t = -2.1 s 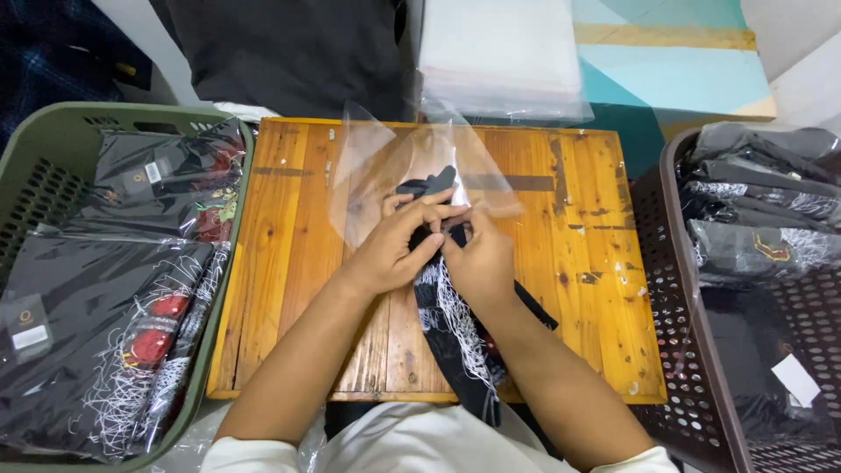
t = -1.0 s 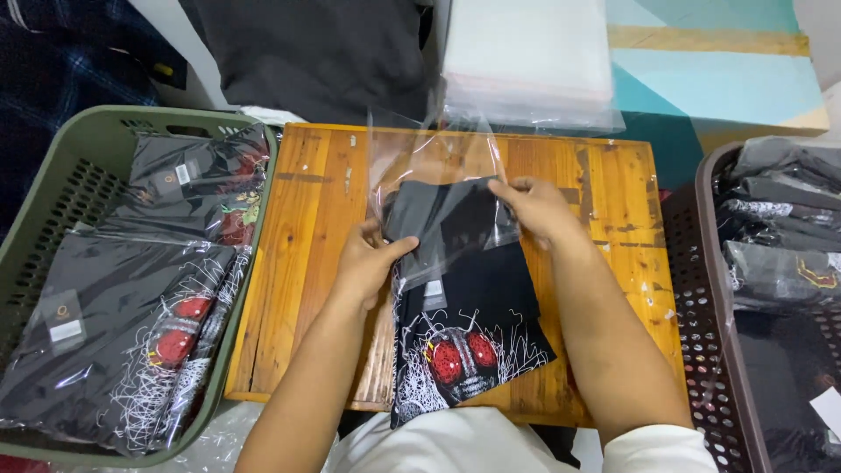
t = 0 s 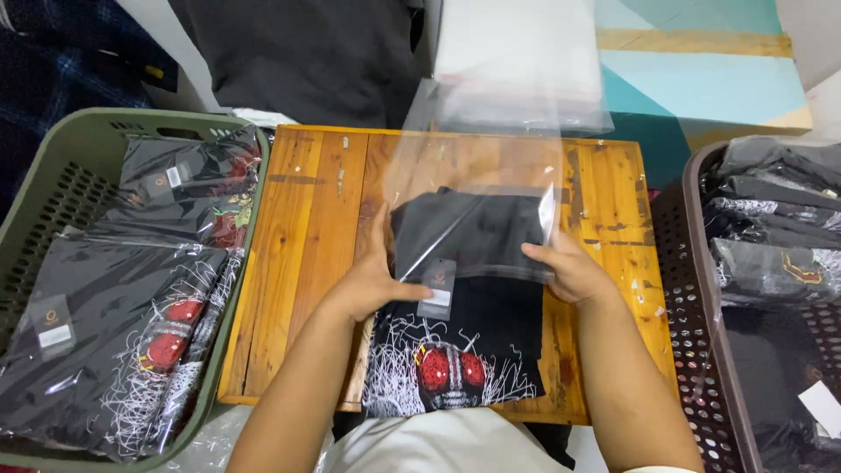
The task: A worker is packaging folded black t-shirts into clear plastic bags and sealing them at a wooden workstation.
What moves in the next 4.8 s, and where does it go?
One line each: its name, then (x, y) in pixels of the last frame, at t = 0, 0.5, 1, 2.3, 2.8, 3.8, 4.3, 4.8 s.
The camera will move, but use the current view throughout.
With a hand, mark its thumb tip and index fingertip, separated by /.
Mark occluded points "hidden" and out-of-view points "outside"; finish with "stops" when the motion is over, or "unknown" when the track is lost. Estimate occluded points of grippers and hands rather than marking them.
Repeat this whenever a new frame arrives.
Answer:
clear plastic bag: (476, 188) (460, 186) (461, 204) (451, 208) (447, 207) (444, 209) (438, 212) (433, 209)
left hand: (435, 304)/(387, 211) (402, 253)/(382, 229) (392, 220)/(387, 213) (418, 312)/(373, 234) (400, 280)/(410, 263) (405, 286)/(412, 268) (408, 278)/(410, 292) (407, 279)/(409, 291)
right hand: (528, 241)/(519, 213) (513, 232)/(503, 224) (528, 233)/(515, 234) (504, 281)/(544, 238) (433, 323)/(446, 326) (408, 346)/(438, 292) (412, 285)/(427, 239) (403, 300)/(392, 246)

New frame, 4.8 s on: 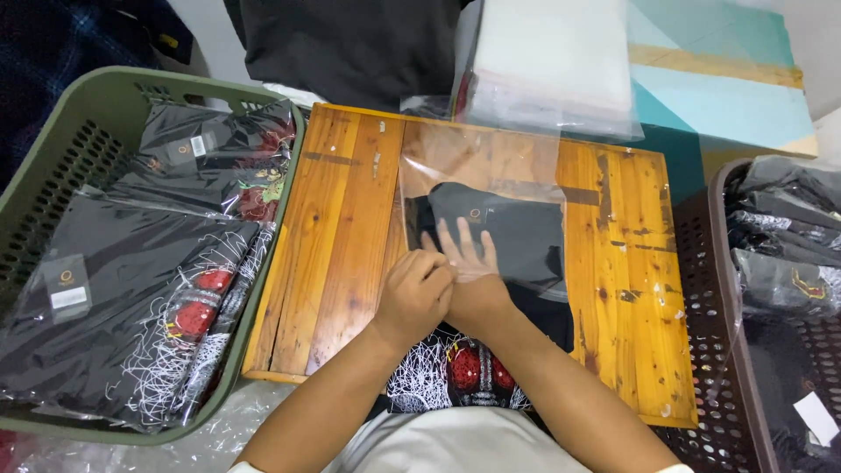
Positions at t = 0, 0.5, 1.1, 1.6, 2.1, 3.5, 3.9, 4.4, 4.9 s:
folded black t-shirt with red and white print: (484, 300) (480, 297) (477, 299) (482, 297) (485, 311) (491, 276) (498, 278) (494, 298) (495, 292)
clear plastic bag: (484, 197) (484, 195) (480, 203) (487, 207) (489, 229) (495, 194) (510, 204) (504, 225) (510, 215)
left hand: (451, 265)/(451, 277) (465, 274)/(468, 280) (415, 238)/(388, 225) (439, 234)/(411, 219) (421, 280)/(411, 259) (446, 257)/(419, 220) (449, 283)/(423, 235) (421, 230)/(426, 238) (455, 275)/(459, 234)
right hand: (433, 289)/(424, 234) (412, 257)/(412, 206) (554, 242)/(576, 232) (558, 220)/(558, 230) (559, 266)/(563, 247) (543, 271)/(590, 235) (555, 262)/(560, 249) (578, 237)/(552, 238) (559, 276)/(573, 234)

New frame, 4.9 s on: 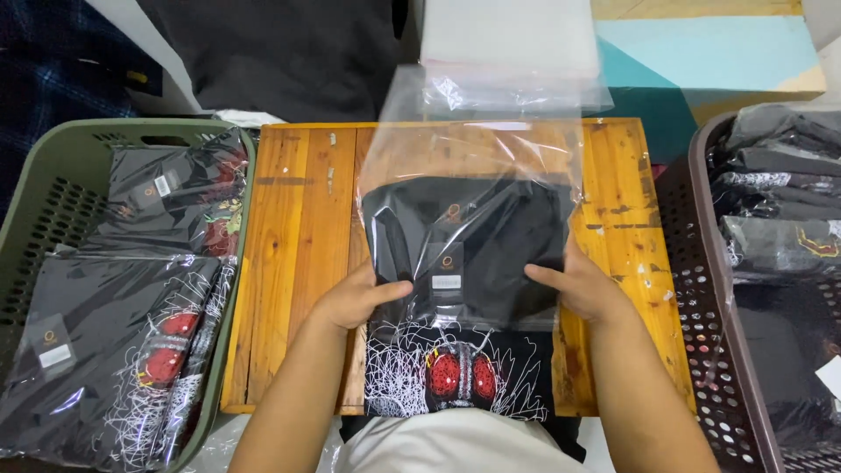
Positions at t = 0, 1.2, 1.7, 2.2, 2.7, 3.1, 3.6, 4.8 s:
folded black t-shirt with red and white print: (463, 296) (455, 276) (458, 274) (455, 264) (450, 267) (454, 262) (444, 250) (459, 226)
clear plastic bag: (469, 213) (452, 195) (452, 193) (445, 187) (445, 190) (442, 188) (442, 188) (436, 192)
left hand: (412, 288)/(416, 242) (404, 269)/(360, 217) (442, 282)/(453, 272) (451, 290)/(462, 269) (390, 252)/(387, 252) (410, 332)/(402, 302) (411, 324)/(447, 300) (385, 239)/(350, 201)
right hand: (523, 273)/(541, 223) (510, 257)/(561, 206) (414, 401)/(431, 308) (425, 390)/(434, 307) (496, 310)/(521, 273) (509, 302)/(525, 285) (429, 339)/(466, 315) (500, 299)/(509, 303)

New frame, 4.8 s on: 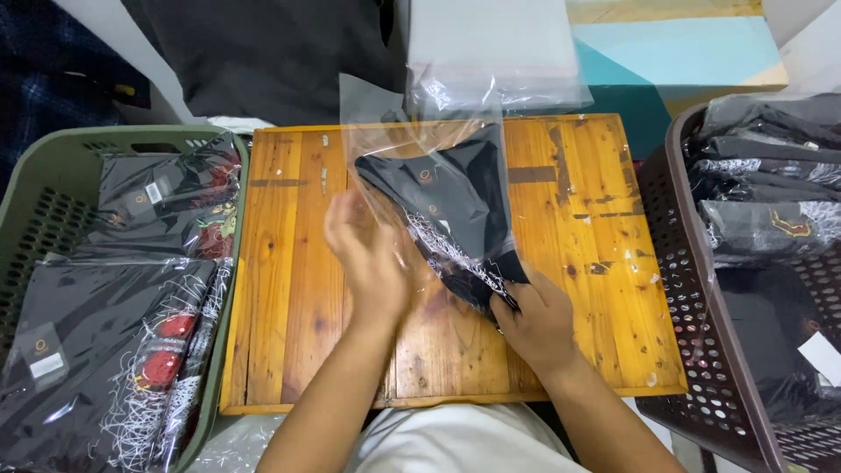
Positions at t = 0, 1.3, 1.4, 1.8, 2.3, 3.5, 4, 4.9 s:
folded black t-shirt with red and white print: (455, 217) (467, 216) (469, 218) (490, 238) (485, 242) (472, 227) (466, 220) (491, 209)
clear plastic bag: (431, 184) (471, 202) (470, 204) (476, 222) (472, 225) (468, 225) (476, 229) (498, 222)
left hand: (385, 228)/(348, 193) (450, 245)/(454, 230) (450, 251)/(452, 231) (433, 216)/(446, 215) (434, 217)/(418, 208) (387, 233)/(379, 203) (406, 210)/(455, 202) (470, 242)/(465, 243)
right hand: (497, 286)/(506, 289) (508, 280)/(522, 290) (512, 274)/(524, 286) (538, 296)/(542, 255) (518, 309)/(513, 296) (538, 307)/(507, 265) (533, 275)/(510, 252) (504, 250)/(511, 208)

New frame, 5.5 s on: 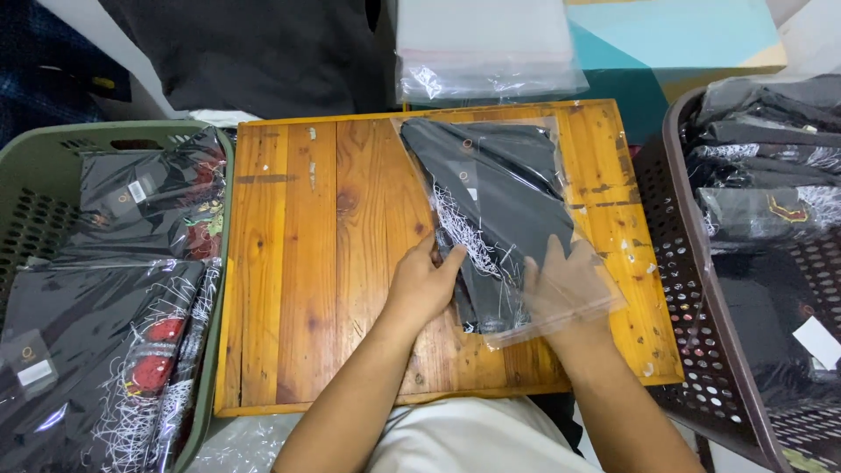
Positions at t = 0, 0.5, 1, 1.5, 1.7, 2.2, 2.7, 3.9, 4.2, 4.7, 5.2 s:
folded black t-shirt with red and white print: (494, 217) (494, 223) (485, 232) (481, 234) (475, 229) (481, 222) (493, 205) (483, 209) (481, 210) (464, 214) (458, 224)
clear plastic bag: (502, 226) (499, 230) (486, 236) (482, 237) (480, 236) (484, 228) (496, 210) (486, 217) (485, 218) (468, 221) (460, 228)
left hand: (461, 250)/(444, 240) (466, 255)/(452, 254) (421, 257)/(407, 249) (415, 269)/(378, 233) (544, 326)/(549, 268) (552, 295)/(560, 299) (560, 306)/(576, 264) (424, 301)/(431, 305) (418, 308)/(426, 312) (416, 313)/(400, 295) (402, 320)/(388, 302)
right hand: (524, 266)/(546, 243) (513, 279)/(524, 255) (417, 322)/(411, 283) (471, 301)/(519, 244) (490, 334)/(509, 261) (507, 284)/(521, 277) (518, 293)/(528, 264) (524, 298)/(512, 255) (516, 290)/(516, 248) (504, 294)/(480, 257) (485, 313)/(481, 251)

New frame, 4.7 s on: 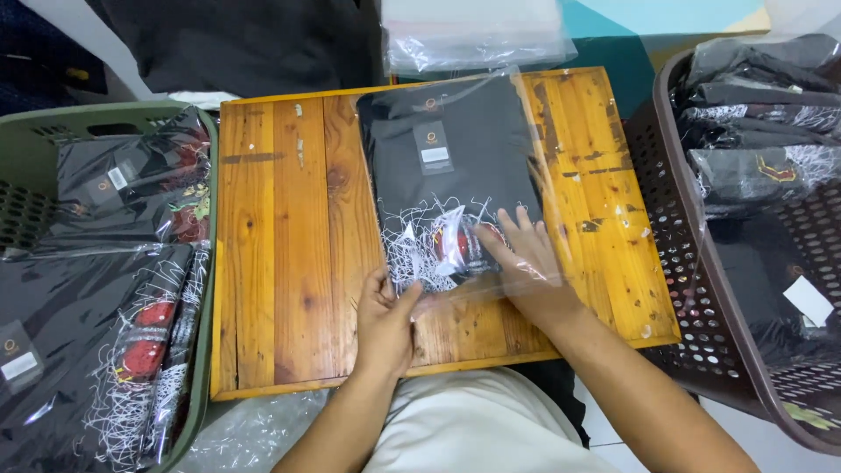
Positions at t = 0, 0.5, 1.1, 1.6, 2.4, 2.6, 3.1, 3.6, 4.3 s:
folded black t-shirt with red and white print: (455, 184) (448, 195) (430, 195) (426, 185) (418, 196) stops
clear plastic bag: (459, 191) (451, 198) (436, 202) (429, 193) (421, 205) stops
left hand: (410, 285)/(393, 268) (396, 293)/(381, 276) (371, 289)/(382, 287) (395, 328)/(381, 313) (400, 300)/(391, 289) (400, 307)/(400, 307) (391, 309)/(405, 307) (376, 306)/(381, 302) (348, 328)/(339, 305)
right hand: (497, 265)/(472, 227) (480, 283)/(473, 221) (422, 280)/(423, 230) (410, 251)/(421, 202) (431, 276)/(419, 225) (411, 260)/(415, 221) (402, 248)/(411, 200) (393, 294)/(388, 245) (383, 338)/(366, 272)

